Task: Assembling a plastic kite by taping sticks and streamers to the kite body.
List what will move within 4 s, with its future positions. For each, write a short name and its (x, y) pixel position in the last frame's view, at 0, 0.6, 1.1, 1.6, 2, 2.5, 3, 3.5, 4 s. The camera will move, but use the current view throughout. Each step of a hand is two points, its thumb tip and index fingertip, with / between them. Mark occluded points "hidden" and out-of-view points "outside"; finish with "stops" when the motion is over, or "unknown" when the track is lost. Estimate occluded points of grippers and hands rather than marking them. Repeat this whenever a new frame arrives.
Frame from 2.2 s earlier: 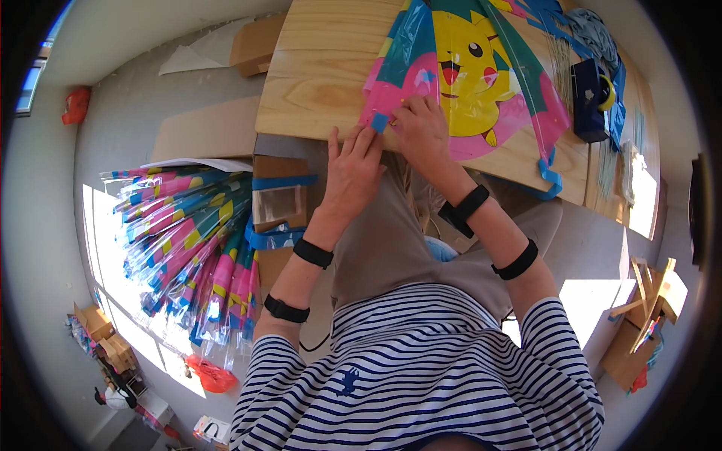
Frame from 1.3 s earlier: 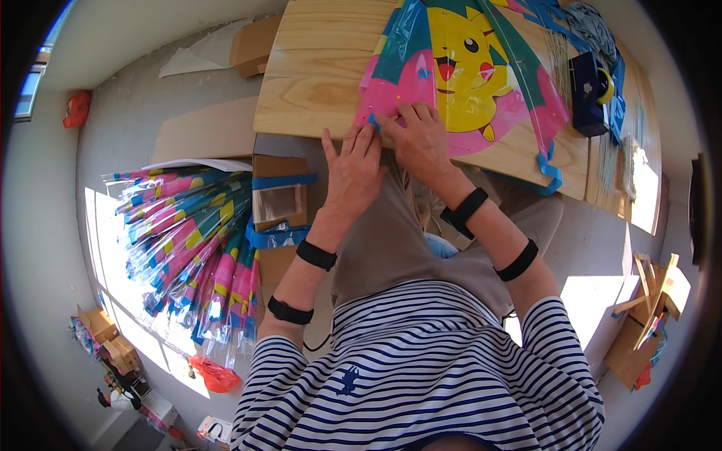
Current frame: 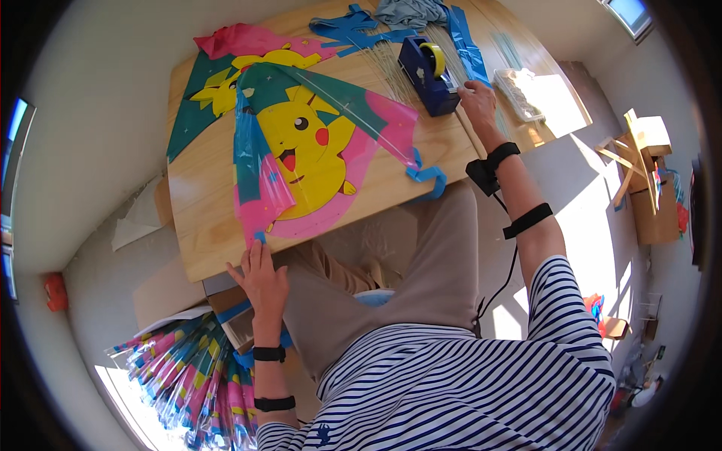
piece of clear tape: hidden (452, 93) (458, 96) (452, 104) (452, 101) (446, 102) (376, 107) (234, 209) (245, 221)
right hand: (457, 87)/(463, 86) (451, 82)/(452, 90) (456, 98)/(456, 98) (459, 101)/(456, 104) (456, 103)/(451, 101) (449, 106)/(447, 107) (381, 112)/(383, 112) (259, 218)/(257, 216) (260, 220)/(261, 222)

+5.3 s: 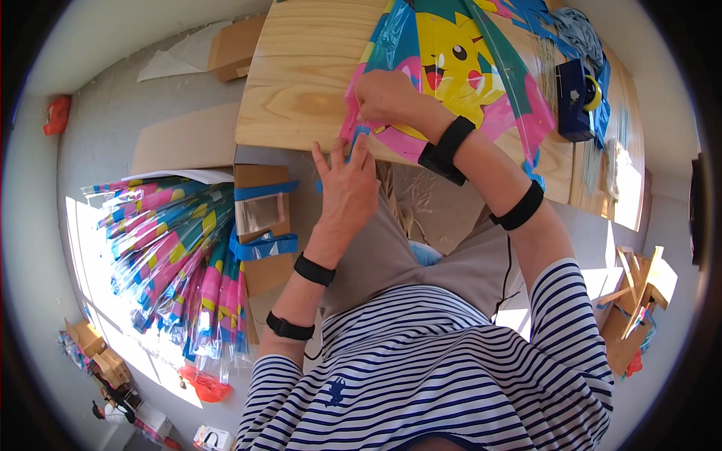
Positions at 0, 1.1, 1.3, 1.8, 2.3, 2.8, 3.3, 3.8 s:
Pikachu plastic kite: (448, 70) (448, 70) (448, 70) (448, 70) (448, 69) (452, 38) stops
left hand: (372, 181)/(365, 147) (370, 183)/(366, 145) (369, 182)/(365, 145) (366, 177)/(364, 144) (402, 159)/(396, 123) (404, 113)/(396, 80) (377, 112)/(379, 83) (506, 23)/(505, 9)
right hand: (367, 113)/(367, 105) (361, 117)/(370, 110) (362, 119)/(372, 115) (434, 103)/(441, 94) (456, 130)/(475, 103) (455, 94)/(475, 71) (523, 151)/(528, 154) (528, 212)/(532, 219)

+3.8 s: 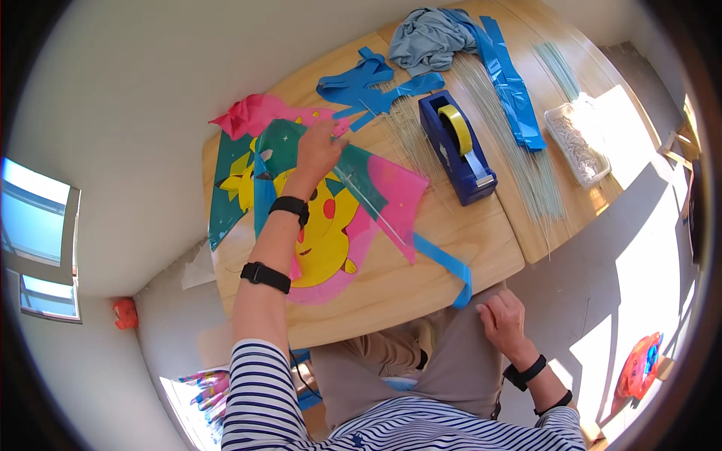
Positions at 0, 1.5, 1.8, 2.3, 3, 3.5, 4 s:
blue plastic streamer: (352, 83) (298, 85) (244, 225) (337, 356) (399, 337) (450, 309) (427, 328)
blue plastic streamer: (368, 98) (296, 107) (244, 179) (293, 369) (296, 356) (235, 264) (296, 257)
left hand: (344, 141)/(335, 126) (261, 97)/(256, 92) (227, 179)/(223, 171) (306, 342)/(298, 331) (294, 319)/(289, 325) (207, 219)/(211, 223) (296, 232)/(278, 206)
right hand: (482, 306)/(490, 310) (485, 309)/(493, 310) (465, 301)/(474, 296) (342, 332)/(340, 327) (408, 318)/(410, 324) (474, 308)/(471, 315) (450, 328)/(447, 334)

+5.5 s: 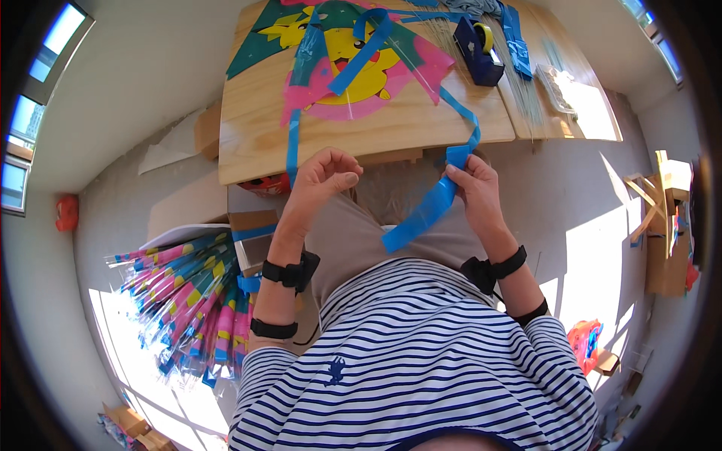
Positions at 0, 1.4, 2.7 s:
blue plastic streamer: (442, 194) (386, 160) (349, 160)
left hand: (357, 175)/(355, 166) (366, 162)/(360, 153) (349, 152)/(345, 131)
right hand: (448, 167)/(448, 166) (405, 148)/(405, 154) (348, 173)/(344, 179)

